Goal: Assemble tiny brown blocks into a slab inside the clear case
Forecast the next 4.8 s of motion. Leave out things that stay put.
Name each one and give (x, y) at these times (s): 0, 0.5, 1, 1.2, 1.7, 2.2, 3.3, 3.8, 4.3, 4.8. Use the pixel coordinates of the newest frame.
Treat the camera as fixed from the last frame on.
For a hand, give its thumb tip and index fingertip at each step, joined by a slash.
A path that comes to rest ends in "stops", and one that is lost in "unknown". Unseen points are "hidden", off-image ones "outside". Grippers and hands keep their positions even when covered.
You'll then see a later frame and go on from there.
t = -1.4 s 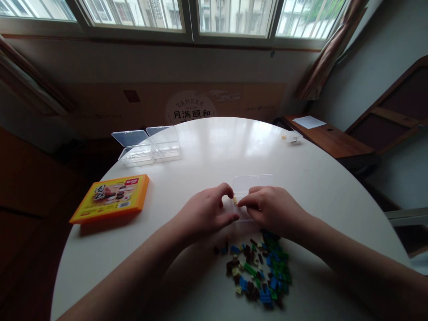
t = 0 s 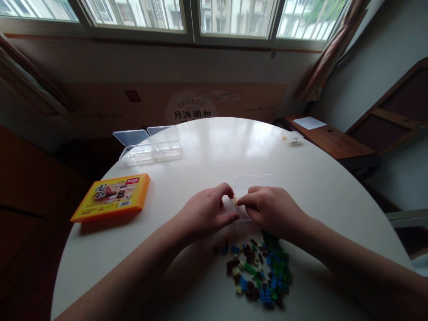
tiny cream block: hidden hidden hidden hidden hidden (262, 271) (252, 214) (242, 204) (242, 204) (238, 202)
left hand: (236, 216)/(233, 202) (236, 216)/(233, 201) (236, 216)/(233, 201) (237, 217)/(233, 201) (234, 210)/(220, 207) (230, 208)/(217, 208) (230, 210)/(219, 207) (235, 221)/(233, 201) stops
right hand: (246, 205)/(236, 207) (246, 207)/(236, 209) (243, 208)/(235, 210) (252, 204)/(239, 206) (279, 250)/(288, 262) (275, 263)/(289, 276) (261, 216)/(255, 220) (247, 204)/(241, 207) (246, 204)/(244, 207) (243, 202)/(241, 207)

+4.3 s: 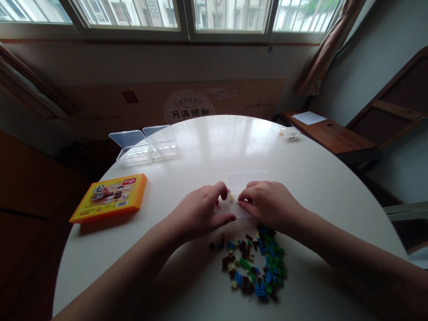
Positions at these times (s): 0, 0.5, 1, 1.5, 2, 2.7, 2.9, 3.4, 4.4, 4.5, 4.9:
right hand: (242, 201)/(241, 205) (239, 199)/(238, 204) (239, 198)/(238, 204) (237, 199)/(236, 203) (240, 201)/(236, 205) (244, 206)/(247, 212) (244, 205)/(244, 210) (238, 202)/(237, 206) stops

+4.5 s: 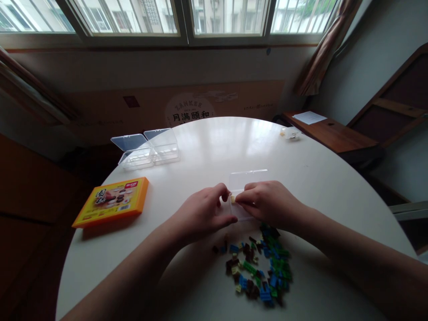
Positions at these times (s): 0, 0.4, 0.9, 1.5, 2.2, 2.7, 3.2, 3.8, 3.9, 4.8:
left hand: (234, 220)/(229, 201) (235, 220)/(229, 202) (235, 220)/(229, 202) (234, 220)/(229, 201) (233, 220)/(229, 202) (234, 220)/(229, 202) (234, 219)/(229, 201) (234, 220)/(227, 203) (230, 221)/(222, 209) (221, 223)/(216, 221)
right hand: (241, 204)/(239, 208) (243, 206)/(240, 209) (241, 210)/(240, 215) (240, 210)/(237, 214) (242, 208)/(236, 211) (242, 204)/(239, 208) (241, 203)/(241, 208) (252, 203)/(244, 206) (255, 207)/(247, 210) (278, 236)/(284, 248)

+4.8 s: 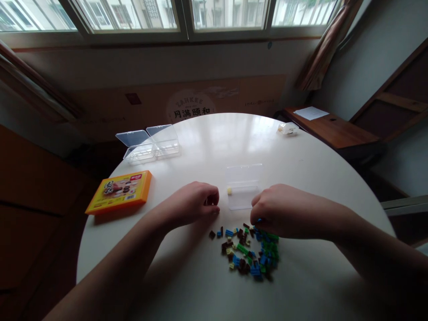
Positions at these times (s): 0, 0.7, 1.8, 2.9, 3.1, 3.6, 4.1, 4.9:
left hand: (217, 210)/(213, 209) (213, 209)/(217, 209) (214, 206)/(219, 209) (216, 219)/(219, 222) (214, 217)/(219, 221) (223, 219)/(230, 222) (221, 219)/(228, 225) (219, 221)/(223, 229)
right hand: (268, 221)/(272, 231) (258, 223)/(265, 231) (246, 192)/(244, 195) (238, 216)/(245, 224) (236, 219)/(242, 227) unknown

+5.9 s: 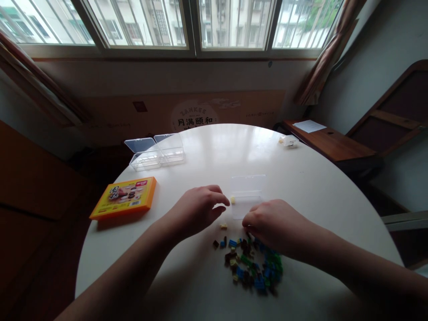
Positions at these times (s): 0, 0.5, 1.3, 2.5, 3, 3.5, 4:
tiny cream block: (243, 226) (245, 232) (238, 231) (244, 205) stops
right hand: (252, 227)/(255, 237) (254, 223)/(254, 232) (245, 232)/(242, 237) (248, 204)/(244, 207) stops

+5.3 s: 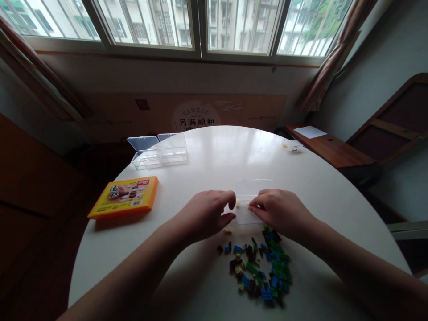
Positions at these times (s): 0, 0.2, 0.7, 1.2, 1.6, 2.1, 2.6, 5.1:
tiny cream block: (248, 207) (246, 206) (242, 204) stops
small cream brick: (227, 232) (227, 232) (227, 232) (227, 232) (227, 232) (227, 232) (228, 229) (236, 219)
left hand: (231, 217)/(232, 211) (231, 217)/(232, 212) (232, 218)/(229, 216) (232, 218)/(229, 218) (231, 218)/(228, 217) (225, 227)/(226, 227) (226, 230)/(230, 234) (231, 218)/(237, 225)
right hand: (253, 207)/(250, 210) (251, 205)/(248, 209) (246, 203)/(243, 208) (244, 202)/(242, 206) (244, 202)/(243, 207) (256, 198)/(252, 201) (262, 199)/(257, 201) (350, 282)/(336, 308)

